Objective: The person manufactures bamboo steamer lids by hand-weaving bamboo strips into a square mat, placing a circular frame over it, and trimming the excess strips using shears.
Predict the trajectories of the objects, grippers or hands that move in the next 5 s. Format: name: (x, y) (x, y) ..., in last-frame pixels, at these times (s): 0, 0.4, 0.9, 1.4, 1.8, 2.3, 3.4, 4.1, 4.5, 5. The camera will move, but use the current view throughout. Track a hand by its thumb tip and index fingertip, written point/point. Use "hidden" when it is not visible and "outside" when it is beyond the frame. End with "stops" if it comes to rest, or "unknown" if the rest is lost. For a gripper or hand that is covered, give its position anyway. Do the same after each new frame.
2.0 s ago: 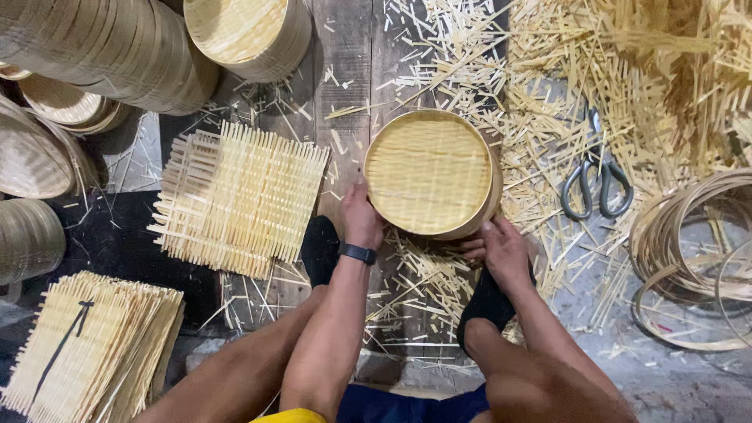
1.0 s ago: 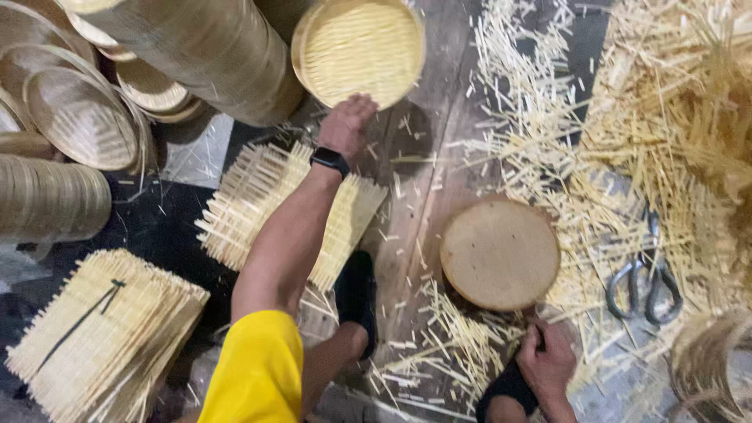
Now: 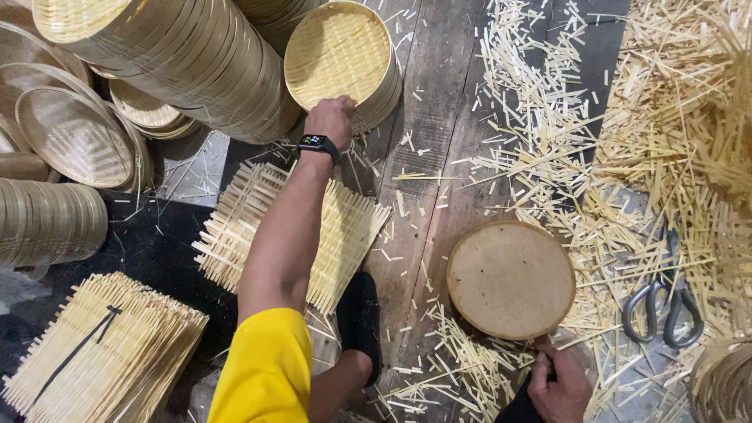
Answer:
round woven bamboo lid: (338, 56) (339, 60) (339, 60) (339, 60) (325, 73) (332, 81) (336, 79) (343, 79) stops
woven bamboo mat: (303, 237) (303, 237) (324, 237) (466, 267) (466, 267) (466, 267) (466, 267) (478, 251) (498, 270) (503, 273)
left hand: (342, 112)/(354, 105) (362, 177)/(341, 132) (372, 241)/(370, 236) (375, 209)/(379, 181) (288, 97)/(286, 110) (287, 105)/(286, 103) (290, 98)/(292, 107) (423, 256)/(414, 250) (440, 261)/(435, 250) (444, 264)/(432, 254)
right hand: (543, 354)/(543, 345) (542, 355)/(543, 346) (547, 362)/(547, 354) (616, 310)/(617, 295) (387, 72)/(397, 70) (384, 65)/(385, 61) (393, 59)/(400, 71) (555, 275)/(584, 263) (557, 300)/(564, 295) (563, 300)/(570, 293)

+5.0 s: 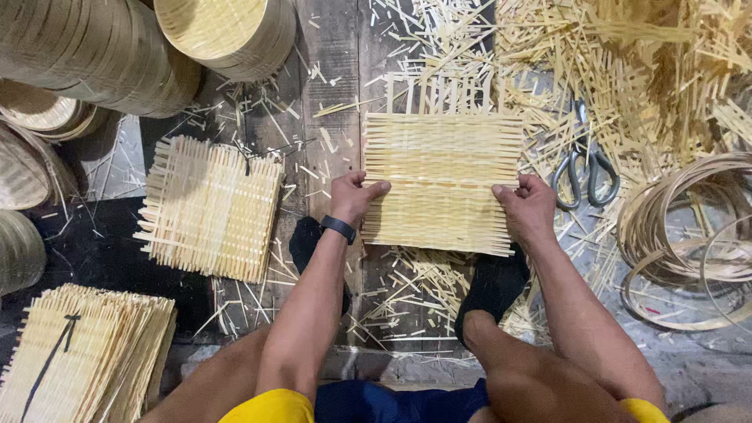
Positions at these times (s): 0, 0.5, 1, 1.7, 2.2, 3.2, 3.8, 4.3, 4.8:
thin bamboo hoop: hidden hidden outside (680, 212) (507, 290) (438, 220) (433, 185) stops
left hand: (386, 186)/(374, 180) (429, 239)/(456, 189) (427, 237)/(446, 196) (507, 160)/(507, 138) (431, 203)/(459, 214) (367, 140)/(370, 159) (364, 156)/(366, 159) (376, 172)/(369, 168) (376, 177)/(367, 171)
right hand: (497, 189)/(504, 181) (500, 184)/(511, 177) (592, 197)/(611, 187) (696, 341)/(707, 329) (472, 260)/(484, 226) (537, 167)/(527, 204) (503, 174)/(505, 172) (499, 175)/(504, 168) (495, 179)/(502, 172)

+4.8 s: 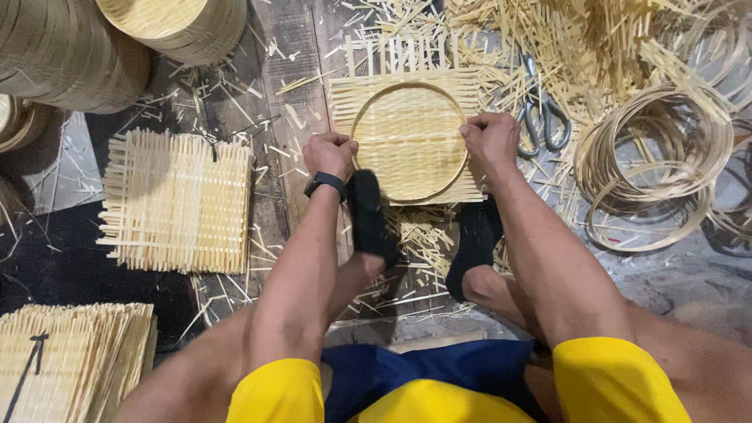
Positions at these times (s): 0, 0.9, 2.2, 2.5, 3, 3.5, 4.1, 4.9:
round wooden mold: hidden hidden hidden (434, 112) (410, 143) (417, 148) (415, 137) (417, 148)
woven bamboo mat: (407, 136) (404, 136) (414, 133) (438, 84) (414, 144) (419, 149) (417, 137) (417, 151)
thin bamboo hoop: (409, 141) (405, 141) (414, 133) (437, 90) (414, 142) (419, 145) (416, 134) (419, 146)
large metal shears: (538, 106) (538, 106) (538, 106) (538, 106) (514, 113) (516, 167) (500, 160) (486, 137)
left hand: (353, 143)/(344, 139) (353, 143)/(347, 142) (405, 73)/(401, 70) (414, 100)/(406, 75) (422, 168)/(384, 127) (436, 172)/(427, 109) (432, 154)/(399, 103) (422, 162)/(402, 108)
right hand: (465, 127)/(470, 120) (445, 134)/(458, 113) (449, 49)/(433, 58) (631, 94)/(637, 100) (512, 151)/(531, 130) (504, 183)/(512, 193) (488, 160)/(509, 168) (492, 139)/(512, 134)

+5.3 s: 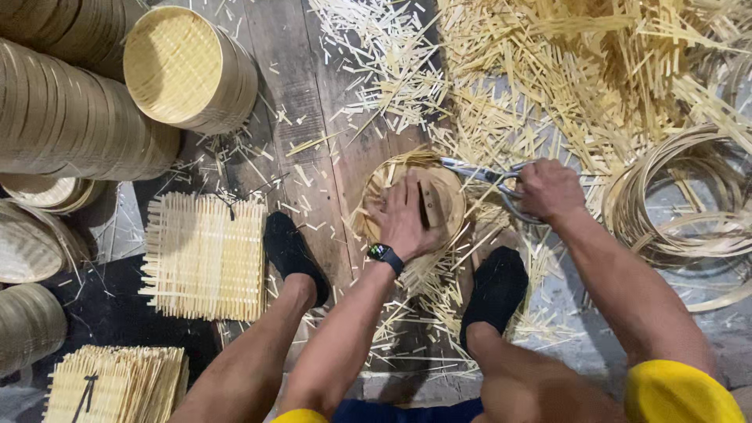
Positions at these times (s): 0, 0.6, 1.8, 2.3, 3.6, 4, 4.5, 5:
round wooden mold: (415, 209) (418, 214) (420, 212) (417, 213) (423, 221) (421, 223) (423, 221) (430, 231)
woven bamboo mat: (415, 209) (418, 214) (420, 212) (417, 213) (423, 221) (421, 223) (423, 221) (430, 231)
thin bamboo hoop: (415, 209) (418, 214) (420, 212) (417, 213) (423, 221) (421, 223) (423, 221) (430, 231)
large metal shears: (499, 181) (482, 177) (480, 179) (489, 182) (481, 179) (475, 183) (554, 153) (589, 166)
left hand: (432, 226)/(413, 173) (438, 238)/(433, 190) (425, 245)/(416, 181) (437, 242)/(423, 184) (437, 252)/(449, 208) (441, 251)/(450, 232) (447, 221)/(437, 205) (416, 178)/(412, 179)
right hand: (502, 192)/(530, 184) (491, 195)/(523, 174) (497, 189)/(517, 179) (505, 193)/(525, 185) (492, 192)/(516, 170) (501, 184)/(509, 170) (540, 182)/(574, 169) (466, 201)/(473, 201)

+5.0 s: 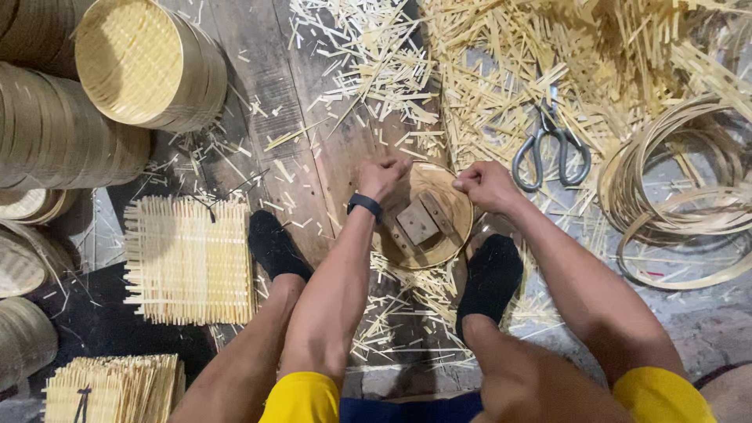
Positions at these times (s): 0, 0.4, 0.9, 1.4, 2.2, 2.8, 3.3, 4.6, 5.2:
round wooden mold: (422, 216) (423, 216) (421, 216) (417, 189) (455, 183) (478, 182) (459, 193) (417, 175) (417, 175)
woven bamboo mat: (422, 216) (423, 218) (419, 220) (415, 192) (454, 196) (340, 180) (378, 153) (65, 66) (79, 60)
thin bamboo hoop: (422, 216) (423, 218) (419, 220) (415, 192) (454, 196) (340, 180) (378, 153) (65, 66) (79, 60)
left hand: (403, 162)/(400, 163) (383, 163)/(378, 160) (375, 215)/(371, 216) (407, 231)/(409, 225) (432, 165)/(433, 150) (282, 144)/(287, 139) (335, 176)/(341, 169) (191, 100)/(184, 80) (205, 97)/(178, 70)
right hand: (456, 184)/(463, 183) (459, 195)/(469, 191) (468, 217)/(471, 216) (459, 215)/(463, 223) (432, 225)/(488, 166) (511, 206)/(497, 167) (526, 182)/(515, 169) (494, 231)/(489, 222) (495, 217)/(489, 209)

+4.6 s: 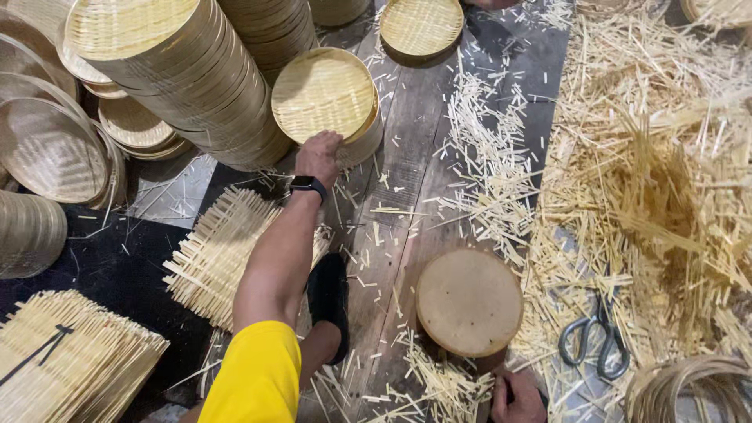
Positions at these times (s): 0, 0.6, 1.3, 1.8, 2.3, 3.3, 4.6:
woven bamboo mat: (323, 96) (329, 99) (335, 107) stops
thin bamboo hoop: (323, 96) (329, 99) (335, 107) stops
woven bamboo mat: (241, 258) (241, 258) (241, 258) (254, 260) (254, 258) (458, 280) (482, 298)
left hand: (334, 150)/(342, 137) (339, 153)/(339, 128) (294, 293)/(255, 254) (286, 287)/(280, 279) (266, 237)/(249, 212) (430, 329)/(428, 332) (459, 361)/(447, 370)
right hand: (501, 378)/(500, 368) (503, 367)/(501, 356) (509, 372)/(511, 366) (503, 368)/(504, 362) (504, 367)/(504, 362) (543, 344)/(520, 340) (524, 324)/(529, 323)

